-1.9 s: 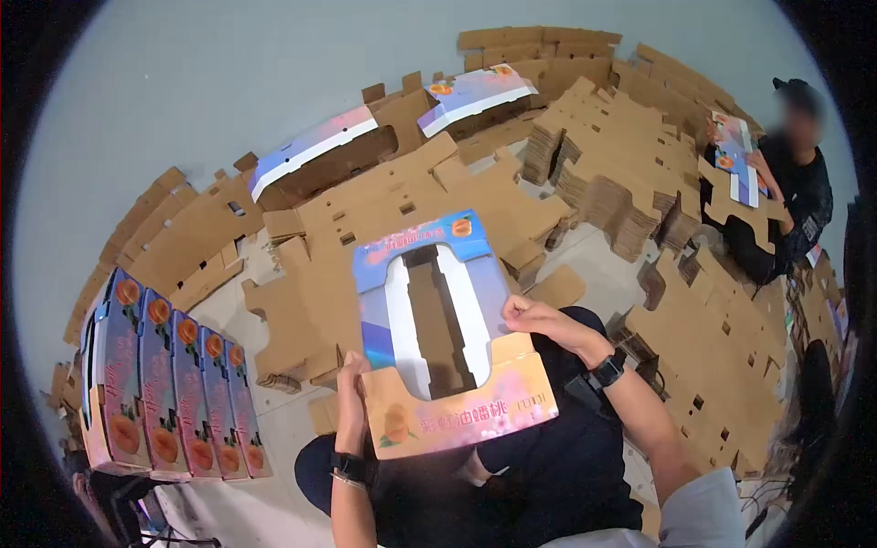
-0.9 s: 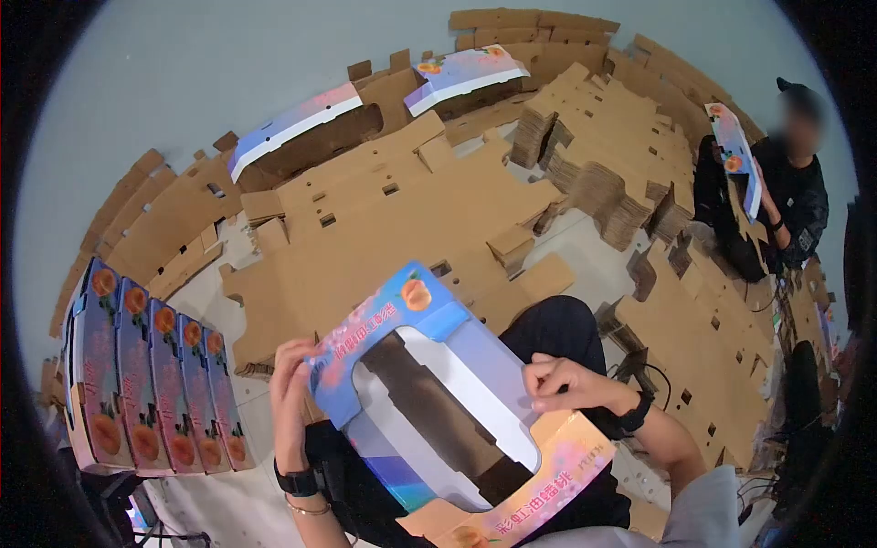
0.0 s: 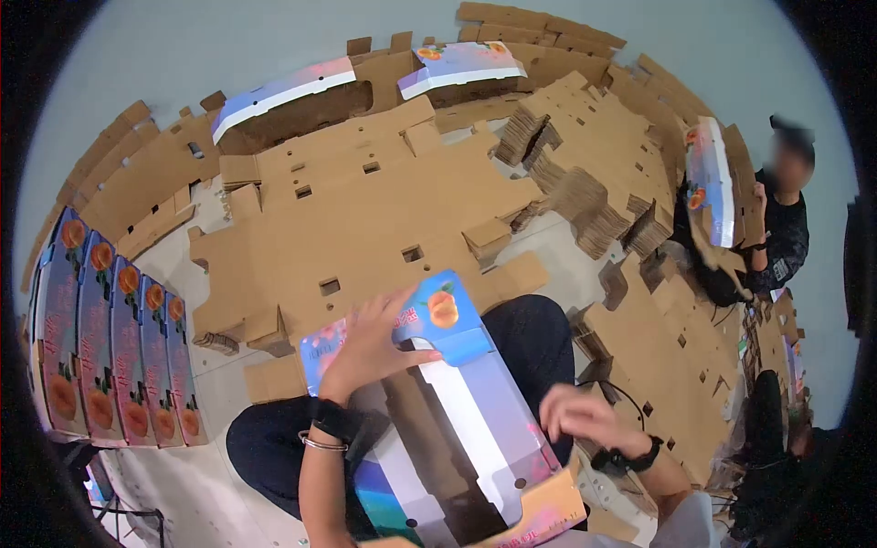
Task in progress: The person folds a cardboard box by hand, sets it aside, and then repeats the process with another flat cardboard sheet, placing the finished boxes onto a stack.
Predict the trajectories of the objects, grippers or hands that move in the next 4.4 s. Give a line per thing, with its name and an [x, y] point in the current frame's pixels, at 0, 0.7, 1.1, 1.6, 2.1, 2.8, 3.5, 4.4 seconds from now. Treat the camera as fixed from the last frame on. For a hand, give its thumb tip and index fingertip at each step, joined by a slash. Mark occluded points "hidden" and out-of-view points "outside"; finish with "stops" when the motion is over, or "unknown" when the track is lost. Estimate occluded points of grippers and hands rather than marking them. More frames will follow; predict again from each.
peach-print cardboard box: [436, 432] [433, 417] [428, 411] [439, 402] [449, 418] [442, 407] [429, 426] [456, 408]
left hand: [437, 363]/[417, 288] [371, 340]/[367, 289] [316, 345]/[318, 321] [289, 326]/[298, 305] [278, 333]/[291, 320] [308, 319]/[315, 300] [327, 306]/[311, 290] [329, 511]/[290, 435]
right hand: [554, 432]/[560, 435] [463, 326]/[462, 308] [442, 326]/[425, 280] [313, 390]/[303, 369] [274, 375]/[272, 355] [425, 275]/[396, 239] [438, 278]/[433, 268] [613, 333]/[600, 319]

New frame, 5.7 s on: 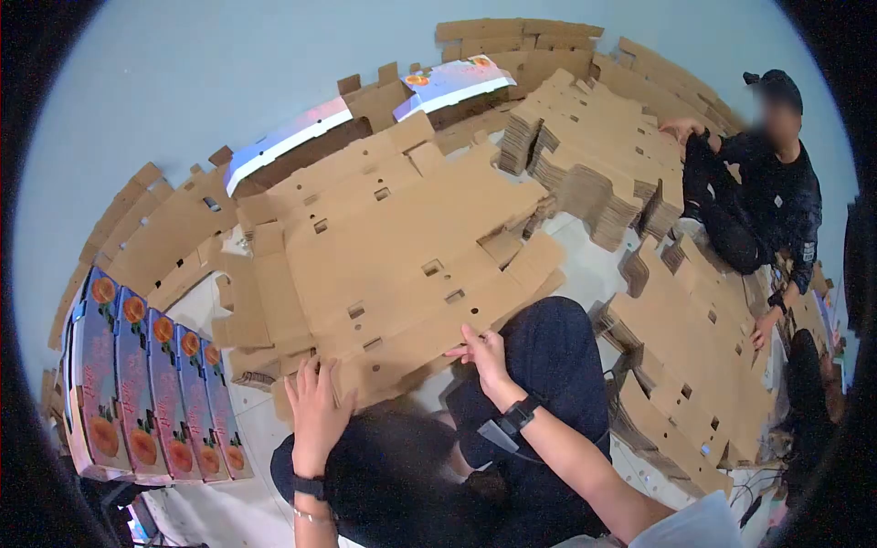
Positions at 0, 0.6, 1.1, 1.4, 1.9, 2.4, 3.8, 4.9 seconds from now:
peach-print cardboard box: [384, 267] [387, 261] [384, 260] [385, 255] [309, 275] stops
peach-print cardboard box: [93, 370] [93, 370] [93, 370] [93, 370] [93, 370] [94, 366] [406, 290] [411, 315]
left hand: [348, 398]/[326, 359] [358, 418]/[327, 381] [347, 427]/[327, 388] [350, 427]/[324, 388] [98, 417]/[74, 396] [86, 416]/[81, 420] [445, 367]/[423, 349] [327, 356]/[331, 340]
right hand: [465, 323]/[463, 337] [519, 261]/[511, 257] [539, 287]/[537, 264] [541, 283]/[538, 264] [541, 286]/[537, 265] [543, 288]/[543, 265] [501, 339]/[491, 333] [478, 339]/[492, 358]

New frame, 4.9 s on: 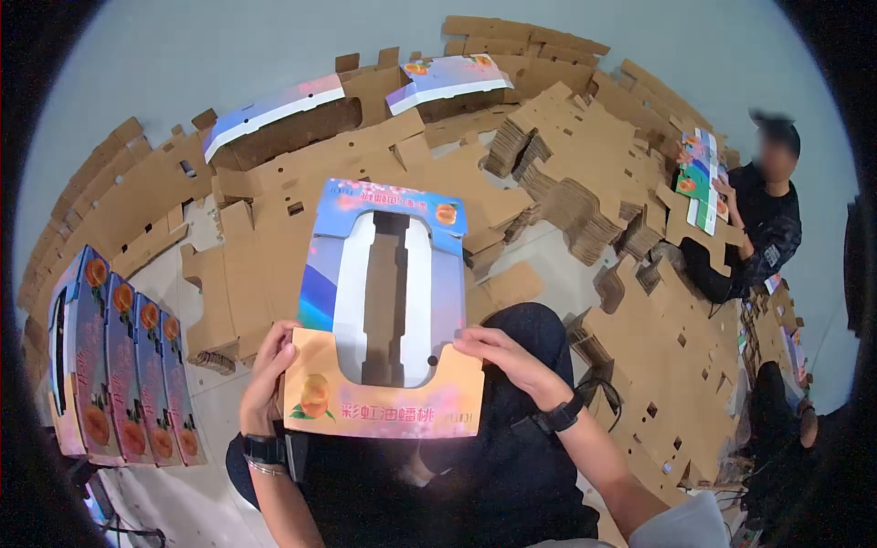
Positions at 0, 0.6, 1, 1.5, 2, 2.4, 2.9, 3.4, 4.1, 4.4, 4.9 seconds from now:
peach-print cardboard box: [386, 308] [373, 323] [375, 326] [380, 334] [410, 402] [399, 384] [390, 371] [389, 367] [386, 376] [390, 381] [389, 366]
left hand: [295, 345]/[300, 328] [249, 340]/[257, 362] [202, 445]/[234, 472] [184, 452]/[226, 473] [218, 456]/[245, 457] [419, 472]/[421, 435] [411, 465]/[410, 440] [415, 466]/[403, 447] [411, 471]/[399, 464] [413, 471]/[402, 459] [412, 469]/[403, 455]
right hand: [458, 341]/[469, 362] [462, 364]/[478, 368] [463, 528]/[464, 493] [484, 506]/[489, 483] outside/[613, 534] [522, 361]/[512, 365] [417, 293]/[430, 268] [419, 280]/[427, 266] [402, 268]/[393, 237] [316, 355]/[286, 340] [282, 351]/[287, 343]

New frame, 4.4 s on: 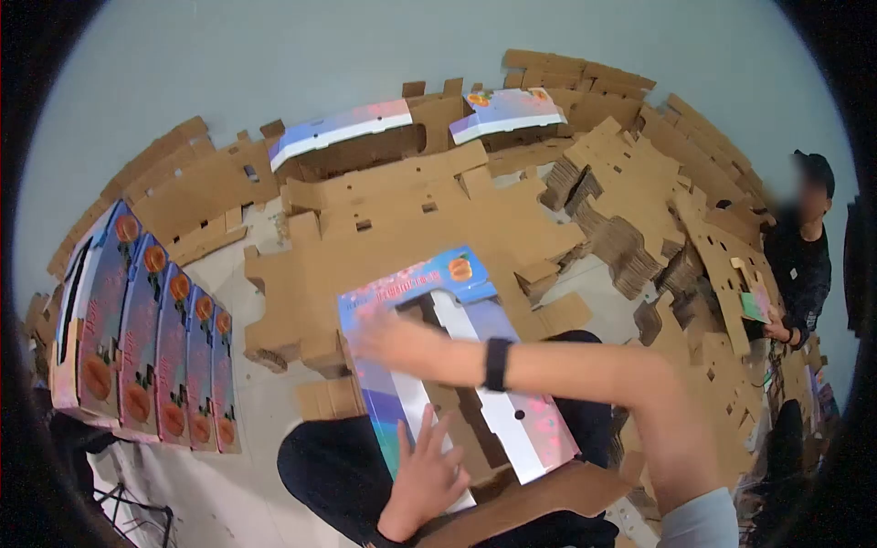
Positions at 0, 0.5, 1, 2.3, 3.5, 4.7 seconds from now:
peach-print cardboard box: [449, 390] [447, 374] [445, 380] [428, 235] [428, 263] [424, 265]
left hand: [465, 471]/[455, 460] [464, 469]/[456, 457] [450, 476]/[445, 464] [88, 407]/[88, 355] [390, 424]/[385, 376] [354, 414]/[340, 373]
right hand: [386, 361]/[359, 345] [352, 355]/[356, 348] [475, 373]/[468, 361] [584, 263]/[567, 259] [443, 371]/[430, 373] [572, 330]/[560, 303]

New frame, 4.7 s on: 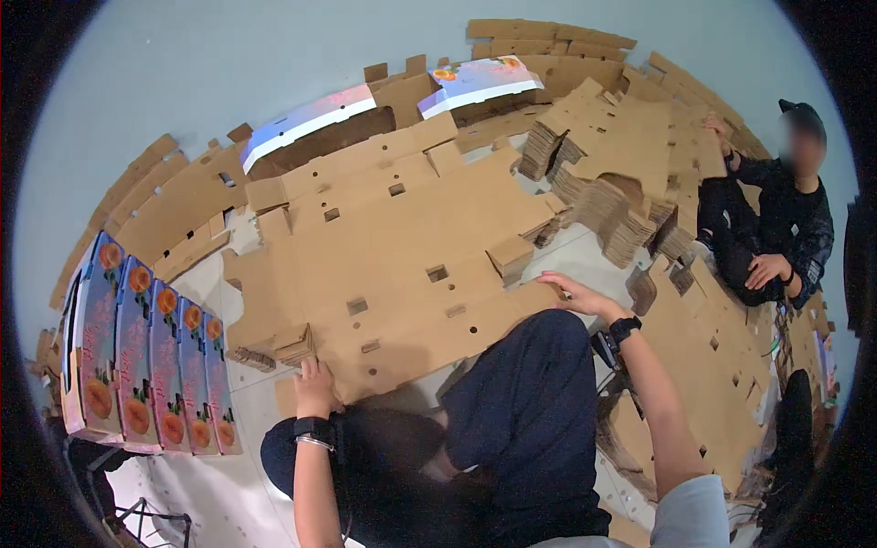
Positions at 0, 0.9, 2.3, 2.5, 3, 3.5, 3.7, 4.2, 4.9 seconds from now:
peach-print cardboard box: [384, 253] [382, 252] [325, 259] stops
peach-print cardboard box: [90, 336] [90, 336] [95, 341] [102, 344] [293, 260] [421, 310] [418, 314] [410, 312] [421, 314]
left hand: [337, 407]/[319, 368] [343, 406]/[322, 365] [73, 376]/[79, 386] [77, 384]/[84, 396] [187, 345]/[192, 360] [392, 374]/[385, 377] [397, 381]/[392, 374] [400, 376]/[397, 373] [416, 376]/[404, 380]
right hand: [552, 308]/[537, 280] [527, 275]/[519, 265] outside outside outside/[386, 536] [454, 446]/[447, 416] [453, 405]/[451, 379] [456, 382]/[461, 393] [507, 285]/[505, 261]

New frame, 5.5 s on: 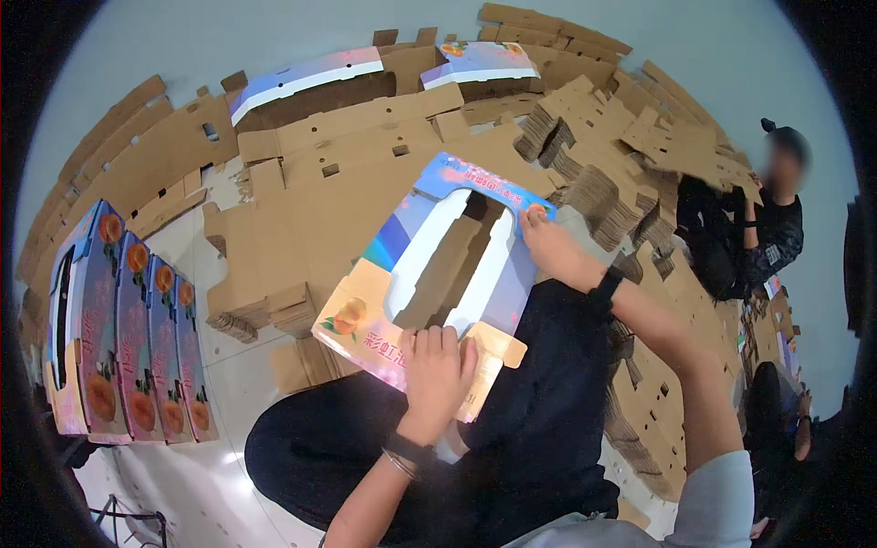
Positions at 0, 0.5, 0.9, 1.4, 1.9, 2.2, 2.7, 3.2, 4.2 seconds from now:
peach-print cardboard box: [438, 274] [446, 273] [449, 274] [450, 270] [440, 274] [443, 268] [449, 274] [445, 272] [469, 263]
right hand: [534, 237]/[531, 214] [536, 237]/[529, 205] [538, 237]/[528, 202] [494, 252]/[466, 232] [380, 267]/[365, 251] [366, 259]/[369, 248] [411, 197]/[408, 194] [437, 169]/[430, 161] [581, 155]/[577, 145]

